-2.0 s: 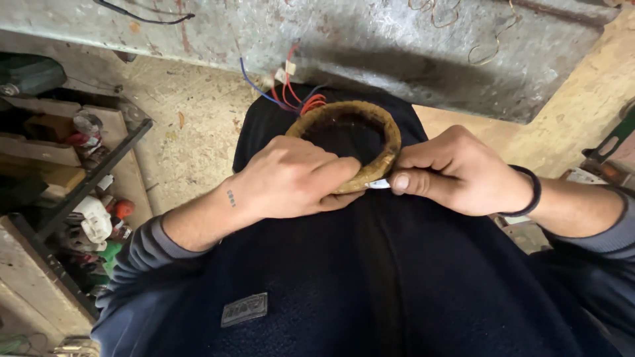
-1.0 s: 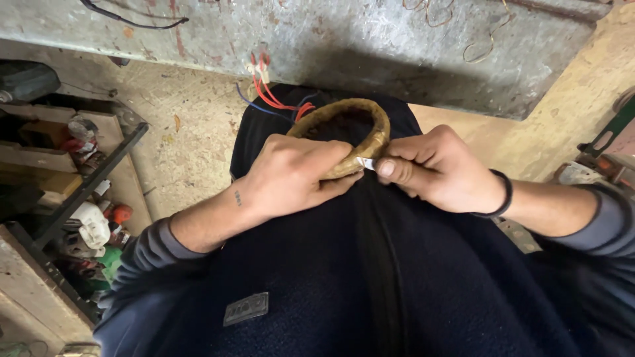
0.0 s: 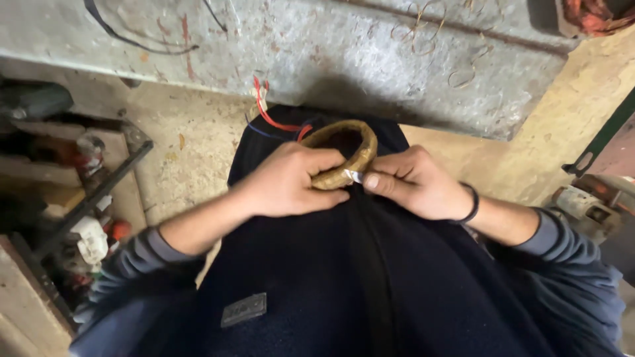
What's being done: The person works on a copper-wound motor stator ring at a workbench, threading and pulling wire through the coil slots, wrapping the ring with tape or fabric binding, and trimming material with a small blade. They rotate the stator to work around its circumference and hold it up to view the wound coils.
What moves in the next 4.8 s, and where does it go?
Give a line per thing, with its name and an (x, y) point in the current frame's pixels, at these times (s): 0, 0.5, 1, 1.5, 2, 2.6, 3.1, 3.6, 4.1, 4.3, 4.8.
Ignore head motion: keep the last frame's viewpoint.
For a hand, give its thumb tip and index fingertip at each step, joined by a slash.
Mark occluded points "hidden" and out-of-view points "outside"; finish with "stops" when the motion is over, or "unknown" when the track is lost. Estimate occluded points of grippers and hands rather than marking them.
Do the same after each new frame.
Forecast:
tape-wrapped stator coil ring with red and blue leads: (337, 154) (338, 148) (339, 138) (320, 125) (312, 114) (337, 113) (327, 128) (329, 128) (332, 129) (333, 129) (327, 127)
small steel blade: (354, 177) (364, 171) (371, 169) (384, 150) (365, 154) (392, 181) (359, 188) (344, 180) (343, 178) stops
left hand: (343, 192)/(330, 174) (341, 192)/(338, 172) (341, 165)/(344, 150) (283, 130)/(310, 141) (255, 107)/(293, 116) (303, 150)/(319, 138) (300, 173)/(317, 156) (305, 179)/(314, 160) (307, 178)/(315, 160) (307, 179)/(316, 161) (308, 173)/(321, 165)
right hand: (367, 178)/(377, 187) (374, 175)/(389, 185) (378, 178)/(392, 194) (388, 168)/(372, 157) (364, 172)/(354, 154) (408, 182)/(409, 175) (396, 180)/(364, 172) (392, 179)/(347, 164) (388, 179)/(344, 165) (385, 179)/(343, 165) (372, 183)/(342, 168)

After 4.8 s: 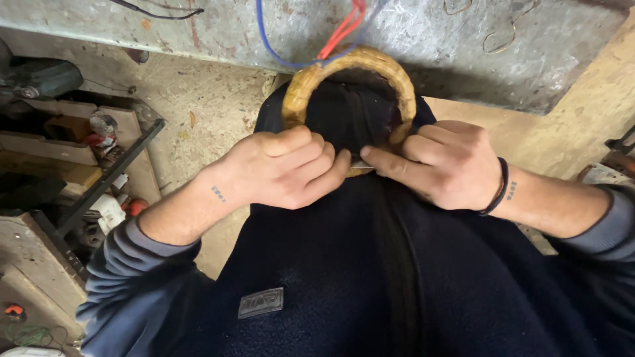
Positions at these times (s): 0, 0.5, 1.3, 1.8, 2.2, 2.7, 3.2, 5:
tape-wrapped stator coil ring with red and blue leads: (349, 110) (342, 112) (330, 103) (313, 92) (312, 91) (321, 81) (337, 81) (372, 117)
small steel blade: (361, 165) (366, 161) (446, 26) hidden hidden hidden hidden hidden
left hand: (328, 160)/(342, 151) (327, 153)/(376, 179) (336, 152)/(361, 149) (342, 150)/(343, 112) (340, 144)/(342, 86) (326, 99)/(290, 47) (291, 73)/(298, 38) outside/(255, 6)
right hand: (395, 170)/(364, 155) (385, 165)/(370, 148) (462, 39)/(468, 42) (400, 27)/(398, 9) (361, 127)/(357, 121) (354, 122)/(358, 120) (342, 107)/(348, 104) (387, 147)/(389, 148)

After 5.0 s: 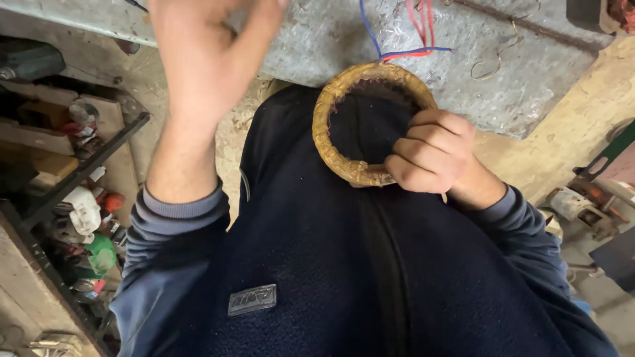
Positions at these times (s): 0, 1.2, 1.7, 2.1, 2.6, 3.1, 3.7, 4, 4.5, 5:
tape-wrapped stator coil ring with red and blue leads: (375, 124) (333, 120) (358, 111) (362, 105) (371, 144) (372, 141) (352, 134) (367, 125) (354, 126) (344, 121)
left hand: (285, 1)/(270, 8) (356, 166)/(320, 153) (358, 135)/(347, 126) (346, 122)/(340, 125) (366, 184)/(349, 167) (367, 185)/(345, 176) (278, 46)/(298, 18) (358, 169)/(367, 121) (339, 176)/(335, 173) (354, 177)/(331, 169)
right hand: (387, 154)/(391, 155) (367, 161)/(370, 153) (380, 141)/(379, 141) (361, 128)/(359, 119) (389, 185)/(381, 139) (361, 185)/(378, 164) (365, 173)/(381, 149) (362, 184)/(384, 157) (368, 186)/(372, 169) (376, 183)/(371, 182)

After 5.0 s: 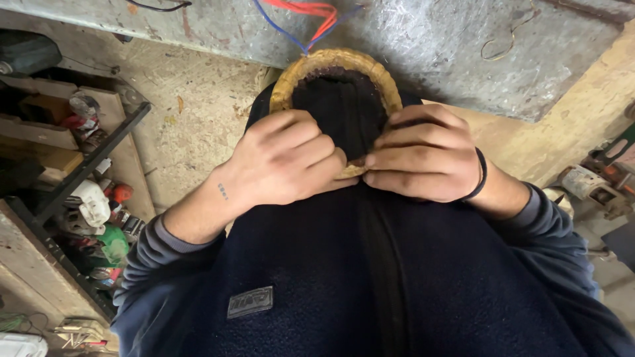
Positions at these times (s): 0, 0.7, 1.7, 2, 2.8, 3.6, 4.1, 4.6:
tape-wrapped stator coil ring with red and blue leads: (336, 113) (346, 110) (342, 130) (341, 130) (348, 138) (345, 143) (351, 143) (351, 141)
small steel blade: hidden hidden hidden hidden (397, 164) (387, 169) stops
left hand: (349, 172)/(324, 165) (366, 157)/(338, 145) (359, 180)/(329, 163) (359, 178)/(326, 163) (359, 190)/(337, 166) (357, 198)/(331, 168) (356, 200)/(330, 166) (341, 195)/(321, 161)
right hand: (372, 178)/(367, 177) (391, 143)/(388, 144) unknown

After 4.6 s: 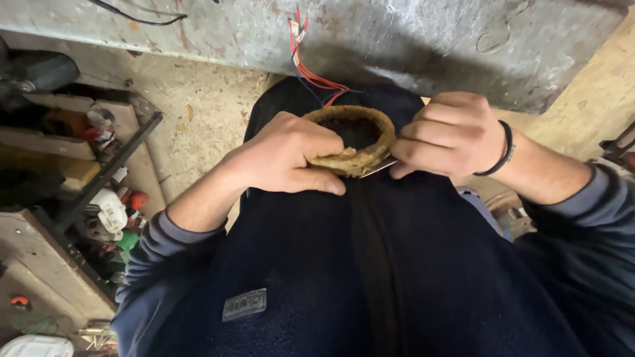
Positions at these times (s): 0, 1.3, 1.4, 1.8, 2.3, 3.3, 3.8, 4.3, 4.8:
tape-wrapped stator coil ring with red and blue leads: (346, 140) (335, 110) (335, 107) (330, 105) (315, 109) (334, 147) (340, 116) (312, 92) (305, 79)
small steel blade: (380, 169) (398, 18) stops
left hand: (339, 194)/(318, 161) (323, 107)/(327, 123) (324, 103)/(330, 118) (321, 87)/(324, 114) (304, 86)/(327, 87) (310, 130)/(308, 139) (322, 127)/(307, 68) (347, 144)/(323, 128) (346, 123)/(328, 108)
right hand: (387, 175)/(397, 148) (344, 123)/(350, 118) (347, 114)/(354, 110) (340, 122)/(336, 121) (331, 115)/(325, 122) (363, 186)/(362, 150) (352, 176)/(361, 135) (357, 143)/(371, 116) (355, 122)/(365, 111)

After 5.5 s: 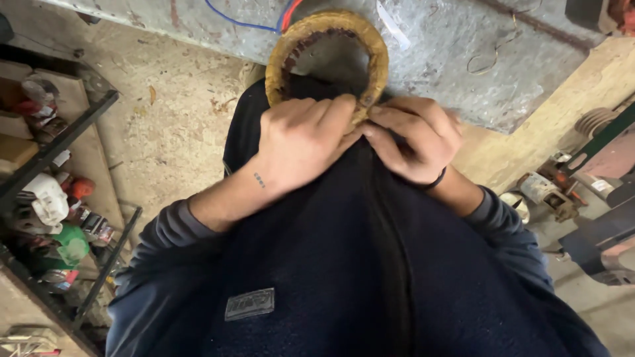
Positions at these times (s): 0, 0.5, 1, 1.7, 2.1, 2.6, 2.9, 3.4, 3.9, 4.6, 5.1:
tape-wrapped stator coil ring with red and blue leads: (327, 72) (351, 94) (362, 100) (383, 83) (415, 77) (411, 83) (431, 87) (423, 106) (428, 109) (429, 69) (421, 70)
left hand: (364, 127)/(347, 108) (369, 135)/(356, 113) (373, 141)/(358, 122) (372, 95)/(370, 112) (399, 74)/(396, 94) (408, 68)/(401, 83) (429, 94)/(418, 108) (428, 109)/(407, 133) (430, 129)/(405, 146) (426, 57)/(425, 88) (405, 50)/(411, 72)
right hand: (366, 123)/(382, 111) (379, 118)/(388, 110) (375, 123)/(382, 115) (396, 96)/(403, 90) (427, 86)/(420, 97) (427, 95)/(421, 98) (450, 109)/(452, 96) (430, 133)/(428, 102) (434, 135)/(438, 110) (430, 86)/(446, 76) (429, 79)/(425, 89)

